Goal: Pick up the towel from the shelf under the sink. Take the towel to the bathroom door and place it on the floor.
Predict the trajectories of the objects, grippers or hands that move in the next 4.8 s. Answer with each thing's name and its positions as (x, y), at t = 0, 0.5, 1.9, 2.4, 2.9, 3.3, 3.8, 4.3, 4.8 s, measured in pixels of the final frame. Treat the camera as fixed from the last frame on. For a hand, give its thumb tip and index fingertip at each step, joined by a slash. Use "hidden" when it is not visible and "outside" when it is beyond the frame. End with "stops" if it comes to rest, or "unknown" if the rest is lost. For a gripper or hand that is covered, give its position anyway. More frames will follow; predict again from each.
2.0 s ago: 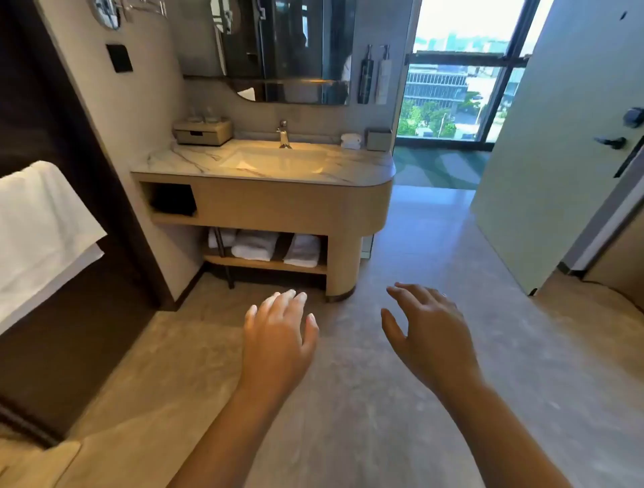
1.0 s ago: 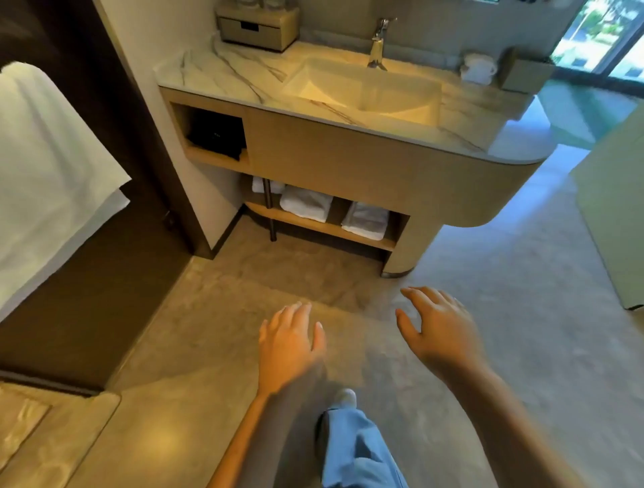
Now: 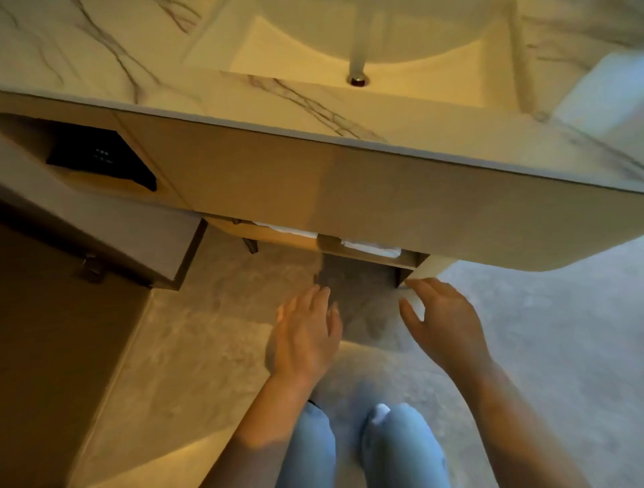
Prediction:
white towel: (371, 249) (371, 249) (373, 224) (369, 260) (362, 292) (322, 286) (274, 331) outside hidden
left hand: (332, 306)/(325, 286) (341, 277)/(337, 270) (342, 259)/(338, 249) (330, 273)/(323, 265) (326, 276)/(314, 263) (273, 276)/(261, 259) (186, 345)/(153, 312) outside unknown
right hand: (403, 300)/(406, 286) (378, 278)/(380, 270) (383, 245)/(400, 241) (382, 262)/(397, 258) (379, 283)/(391, 271) (346, 271)/(352, 250) (280, 297)/(266, 260) outside unknown

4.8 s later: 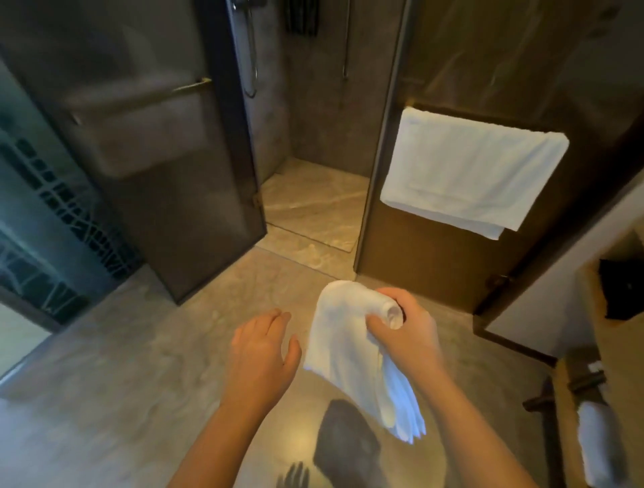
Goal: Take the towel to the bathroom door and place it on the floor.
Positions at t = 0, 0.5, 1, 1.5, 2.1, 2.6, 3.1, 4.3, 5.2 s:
white towel: (357, 352) (109, 455) (62, 355) (105, 249) (144, 190) (203, 187) (241, 219) (269, 274) (266, 275)
left hand: (292, 347)/(285, 326) (7, 453)/(19, 426) (3, 343)/(1, 331) (66, 252)/(70, 247) (135, 186)/(143, 181) (187, 180)/(192, 175) (231, 219)/(235, 214) (251, 279)/(254, 274) (252, 286)/(256, 275)
right hand: (372, 322)/(368, 298) (143, 390)/(136, 367) (85, 315)/(77, 297) (128, 232)/(120, 215) (167, 180)/(167, 169) (218, 180)/(221, 172) (252, 217)/(254, 208) (273, 290)/(276, 289) (266, 287)/(278, 280)

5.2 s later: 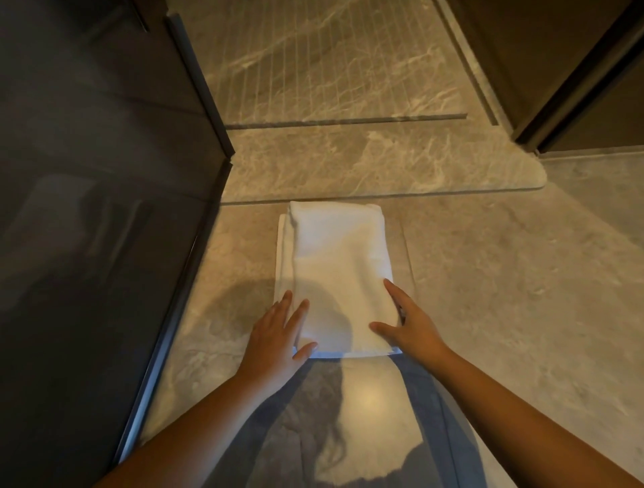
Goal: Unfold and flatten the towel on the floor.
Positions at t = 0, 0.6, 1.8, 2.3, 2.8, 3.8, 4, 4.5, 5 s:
white towel: (337, 279) (307, 284) (307, 279) (312, 274) (362, 287) stops
left hand: (318, 341)/(305, 296) (287, 343)/(270, 299) (277, 319)/(286, 312) (301, 278)/(326, 290) (358, 309)/(359, 300) (322, 341)/(322, 306) (326, 342)/(323, 308) (415, 338)/(399, 294) (362, 304)/(366, 305)
right hand: (369, 323)/(385, 277) (342, 327)/(358, 280) (277, 326)/(283, 298) (333, 295)/(343, 284) (493, 311)/(499, 293) (452, 322)/(462, 297) (455, 330)/(458, 307) (456, 286)/(463, 275) (465, 285)/(471, 271)

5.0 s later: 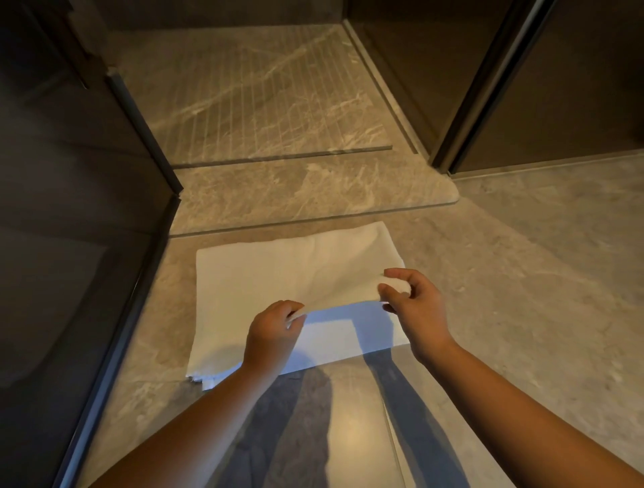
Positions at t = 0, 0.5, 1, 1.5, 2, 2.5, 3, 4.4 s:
white towel: (300, 302) (300, 299) (302, 301) (301, 305) (298, 319) (282, 342) (267, 348) (281, 348)
left hand: (300, 313)/(303, 314) (314, 301)/(315, 295) (302, 309)/(303, 306) (303, 373)/(302, 342) (273, 394)/(273, 387) (213, 404)/(209, 410) (246, 366)/(226, 346) (247, 406)/(242, 355)
right hand: (381, 284)/(384, 271) (340, 321)/(344, 291) (323, 307)/(322, 300) (325, 282)/(325, 284) (323, 294)/(321, 299) (313, 296)/(311, 301) (334, 294)/(332, 298) (423, 281)/(419, 278)

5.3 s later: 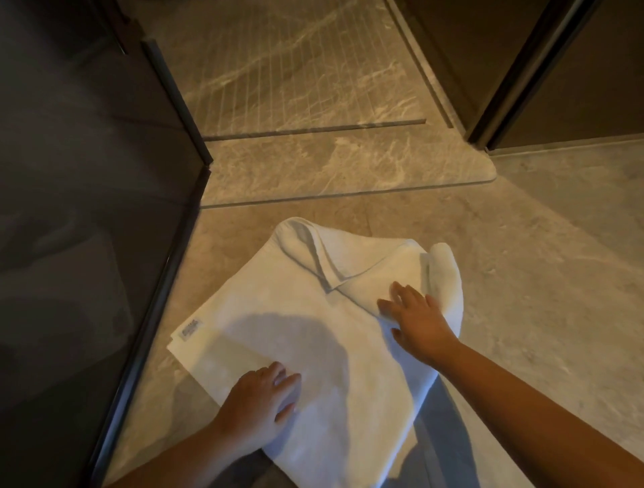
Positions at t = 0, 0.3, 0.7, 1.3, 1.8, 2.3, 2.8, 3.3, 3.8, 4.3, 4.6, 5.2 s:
white towel: (322, 347) (327, 344) (327, 349) (333, 355) (336, 339) (330, 322) (327, 327) (317, 326) (291, 323) (287, 328) (289, 328) (290, 339)
left hand: (301, 406)/(300, 379) (302, 341)/(304, 299) (295, 364)/(296, 323) (273, 341)/(277, 335) (288, 302)/(296, 285) (237, 219)/(233, 214) (302, 323)/(297, 283) (293, 331)/(278, 279) (258, 325)/(241, 274) (263, 331)/(248, 282) (265, 328)/(253, 276) (209, 360)/(197, 345)
right hand: (388, 322)/(377, 293) (399, 363)/(386, 327) (377, 332)/(368, 293) (363, 331)/(351, 295) (385, 322)/(386, 276) (379, 309)/(374, 266) (376, 303)/(371, 261) (357, 323)/(356, 274) (323, 310)/(321, 264) (332, 330)/(330, 279) (338, 330)/(335, 279) (306, 342)/(299, 299)

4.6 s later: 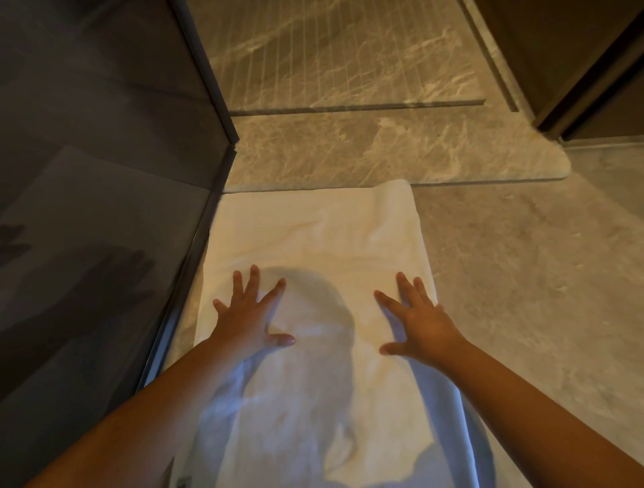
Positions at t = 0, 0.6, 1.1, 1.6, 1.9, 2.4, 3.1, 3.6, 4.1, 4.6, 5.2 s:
white towel: (322, 340) (325, 355) (326, 351) (324, 361) (322, 362) (327, 361) (349, 353) (381, 347) (390, 348) (399, 347) (416, 346)
left hand: (294, 337)/(282, 276) (232, 371)/(218, 353) (219, 394)/(192, 379) (242, 376)/(241, 367) (273, 365)/(281, 347) (283, 358)/(293, 336) (355, 327)/(348, 303) (407, 359)/(375, 290) (397, 369)/(379, 294) (391, 370)/(376, 293) (392, 373)/(377, 296)
right hand: (378, 346)/(376, 286) (342, 359)/(336, 308) (309, 377)/(301, 331) (290, 363)/(289, 332) (263, 356)/(265, 334) (313, 331)/(307, 341) (501, 327)/(492, 331) (637, 374)/(615, 368) (573, 366)/(578, 343) (518, 398)/(536, 336) (553, 397)/(564, 335)

